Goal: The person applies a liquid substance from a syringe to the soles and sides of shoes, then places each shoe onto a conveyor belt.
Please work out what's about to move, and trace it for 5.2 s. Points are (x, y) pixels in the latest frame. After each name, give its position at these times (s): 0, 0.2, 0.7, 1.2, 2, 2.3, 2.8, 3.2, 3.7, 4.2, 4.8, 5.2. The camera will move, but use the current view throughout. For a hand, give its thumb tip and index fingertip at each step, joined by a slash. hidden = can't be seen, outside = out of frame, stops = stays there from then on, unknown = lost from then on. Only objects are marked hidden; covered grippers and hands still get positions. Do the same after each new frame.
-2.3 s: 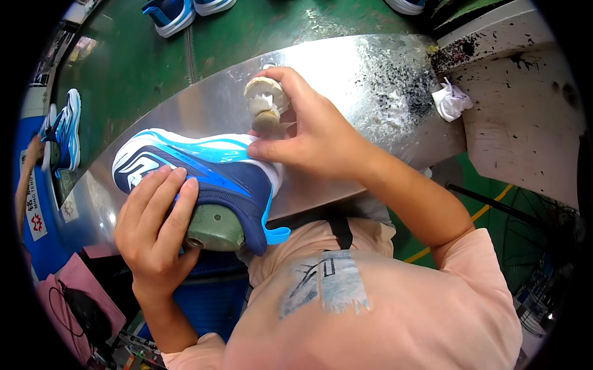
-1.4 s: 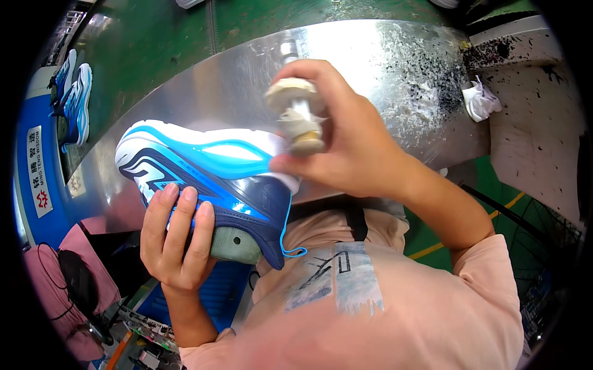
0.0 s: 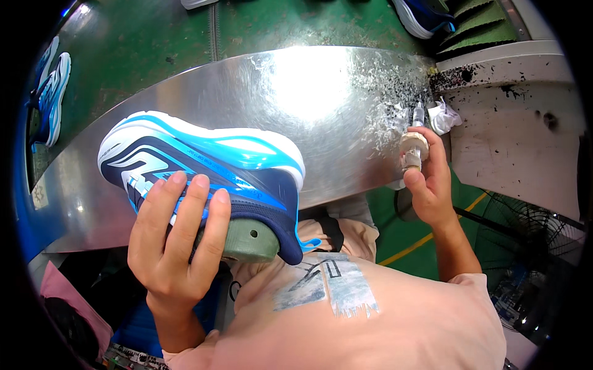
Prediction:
blue and white sneaker on a last: (208, 180) (212, 177) (218, 173) (187, 188) (252, 186) (315, 183) (368, 159) (367, 165) (318, 186) (243, 206) (190, 172) (222, 153)
syringe with taped grip: (414, 143) (420, 135) (417, 129) (399, 132) (450, 114) (327, 72) (365, 41) (486, 96) (474, 175) (420, 191) (370, 169) (365, 140)
left hand: (206, 214)/(219, 197) (215, 208)/(229, 193) (204, 203)/(220, 163) (168, 224)/(176, 195) (300, 240)/(311, 219) (388, 243)/(397, 225) (458, 221)/(458, 202) (446, 227)/(451, 209) (381, 245)/(389, 224) (252, 253)/(263, 237) (155, 222)/(167, 150) (209, 181)/(170, 52)
right hand: (403, 170)/(412, 129) (416, 156)/(418, 117) (411, 156)/(415, 115) (396, 172)/(396, 123) (573, 148)/(464, 92) unknown

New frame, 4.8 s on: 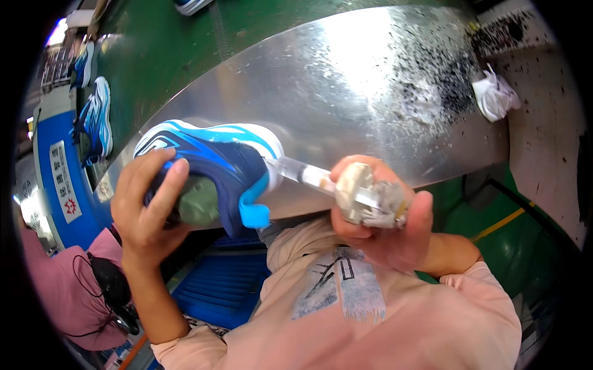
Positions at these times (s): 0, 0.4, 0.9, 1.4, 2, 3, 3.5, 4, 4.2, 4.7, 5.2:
blue and white sneaker on a last: (211, 171) (247, 129) (226, 198) (221, 190) (271, 215) (179, 182) (180, 187) (185, 211) (190, 214) (197, 220) (201, 223)
syringe with taped grip: (338, 185) (333, 157) (293, 228) (207, 117) (343, 256) (278, 220) (397, 131) (388, 185) (348, 235) (346, 234) (334, 270)
left hand: (190, 203)/(185, 163) (220, 180)/(175, 98) (206, 121)/(182, 96) (220, 205)/(206, 194) (266, 251)/(241, 264) (173, 185)/(155, 139) (182, 192)/(149, 171) (193, 222)/(153, 223) (200, 227)/(158, 232) (206, 234)/(158, 239) (203, 237)/(155, 237)
right hand: (450, 185)/(321, 168) (431, 174)/(314, 145) (346, 304)/(296, 194) (214, 45)/(212, 108) outside/(367, 227) (305, 299)/(280, 192) (375, 182)/(397, 111) (404, 241)/(389, 158) (510, 277)/(340, 230) (517, 244)/(331, 197) (409, 354)/(323, 249)

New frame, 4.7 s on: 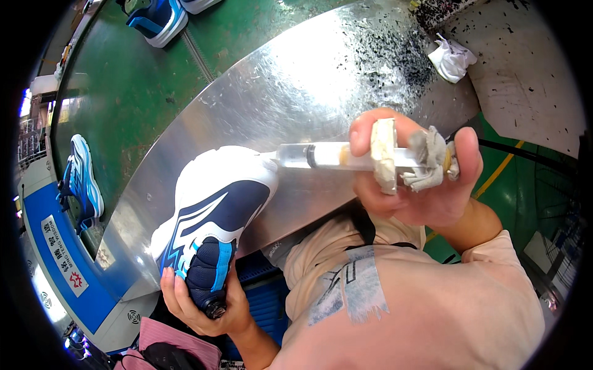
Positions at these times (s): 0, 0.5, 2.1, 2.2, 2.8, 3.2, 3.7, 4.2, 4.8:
blue and white sneaker on a last: (215, 225) (220, 224) (141, 68) stops
blue and white sneaker on a last: (82, 180) (82, 180) (145, 191) (143, 181) (177, 190) (200, 219) (203, 208) (217, 233) (210, 238)
syringe with taped grip: (366, 157) (367, 210) (426, 107) (423, 80) (393, 127) (365, 137) (391, 142) (396, 138) (230, 141)
left hand: (221, 259)/(175, 275) (220, 262)/(171, 273) (137, 201)/(131, 214) (144, 202)/(137, 216) (165, 218)/(156, 171) (203, 254)/(189, 226) (201, 254)/(169, 198) (234, 270)/(215, 247) (293, 246)/(293, 234)
right hand: (490, 94)/(337, 142) (477, 245)/(346, 205) (422, 115)/(424, 84) (419, 106)/(422, 74) (387, 157)/(391, 113) (358, 173)/(360, 115) (384, 172)/(387, 118) (390, 171)/(394, 118) outside/(193, 131)

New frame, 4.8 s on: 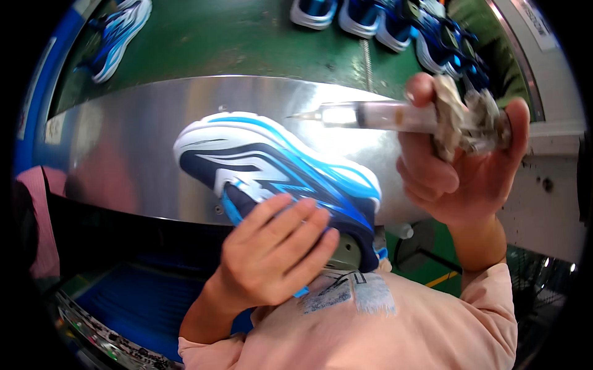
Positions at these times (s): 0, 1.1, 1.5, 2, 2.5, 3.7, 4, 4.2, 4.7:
blue and white sneaker on a last: (283, 185) (338, 185) (282, 186) (200, 147) (194, 106) (317, 128) (293, 157) (292, 160) (296, 209)
syringe with taped grip: (417, 117) (344, 105) (398, 179) (345, 149) (312, 135) (383, 166) (360, 107) (336, 97) (451, 152)
left hand: (313, 246)/(323, 233) (373, 265)/(383, 253) (319, 263)/(329, 251) (197, 202)/(188, 164) (180, 143)/(180, 91) (308, 101)/(300, 70) (310, 178)/(324, 137) (303, 181)/(305, 168) (325, 257)/(333, 259)
right hand: (525, 94)/(409, 88) outside/(329, 84) (511, 179)/(382, 172) (456, 159)/(322, 162) (363, 125)/(276, 130) (425, 170)/(383, 154) (388, 91)/(360, 92) (368, 54)/(336, 86) (546, 116)/(408, 147)

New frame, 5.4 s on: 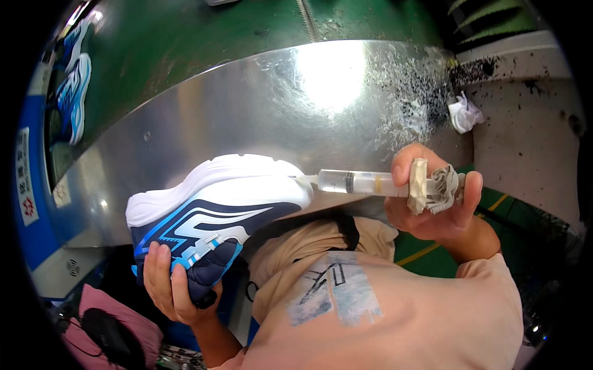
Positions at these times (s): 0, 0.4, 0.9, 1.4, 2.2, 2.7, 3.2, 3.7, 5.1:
blue and white sneaker on a last: (215, 220) (196, 198) (177, 148) outside outside stops
blue and white sneaker on a last: (72, 100) (72, 100) (72, 100) (72, 100) (96, 104) (143, 161) (151, 186) stops
syringe with taped grip: (391, 184) (342, 203) (309, 198) (411, 132) (435, 141) (429, 127) (440, 148) (391, 170) (379, 166)
left hand: (207, 260)/(176, 264) (172, 238)/(133, 213) (143, 178)/(132, 125) outside (80, 125)/(71, 140) (124, 209)/(112, 217) (346, 169)/(351, 157) (364, 142)/(370, 128) (332, 140)/(337, 125)
right hand: (509, 177)/(385, 181) (421, 250)/(328, 194) (343, 270)/(311, 188) (423, 161)/(431, 127) (418, 146)/(428, 121) (430, 160)/(436, 130) (437, 153)/(437, 132) (389, 186)/(396, 161) (375, 173)/(405, 161)

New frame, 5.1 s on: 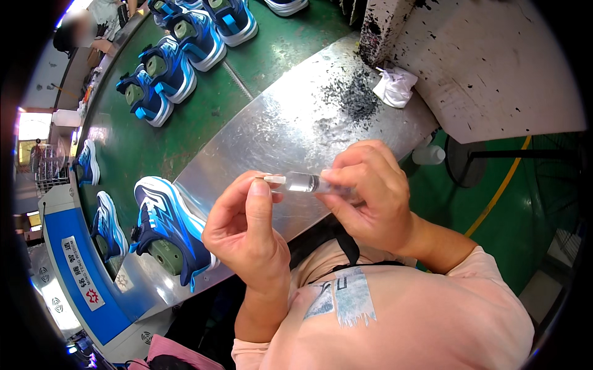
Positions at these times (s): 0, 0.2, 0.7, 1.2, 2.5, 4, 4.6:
blue and white sneaker on a last: (171, 229) (171, 229) (171, 229) (171, 229) (183, 240) (197, 226) (219, 201)
syringe with taped grip: (320, 184) (317, 188) (358, 125) (344, 165) (394, 104) (374, 130) (359, 93)
left hand: (256, 184)/(260, 173) (255, 184)/(256, 176) (247, 156)/(249, 158) (296, 144)/(309, 130) (226, 214)/(211, 209) (202, 201)/(197, 196) (214, 161)/(218, 168)
right hand: (326, 189)/(333, 173) (322, 194)/(329, 174) (371, 134)/(374, 121) (348, 173)/(343, 155) (383, 103)/(372, 74) (365, 153)/(361, 118) (357, 93)/(352, 79)

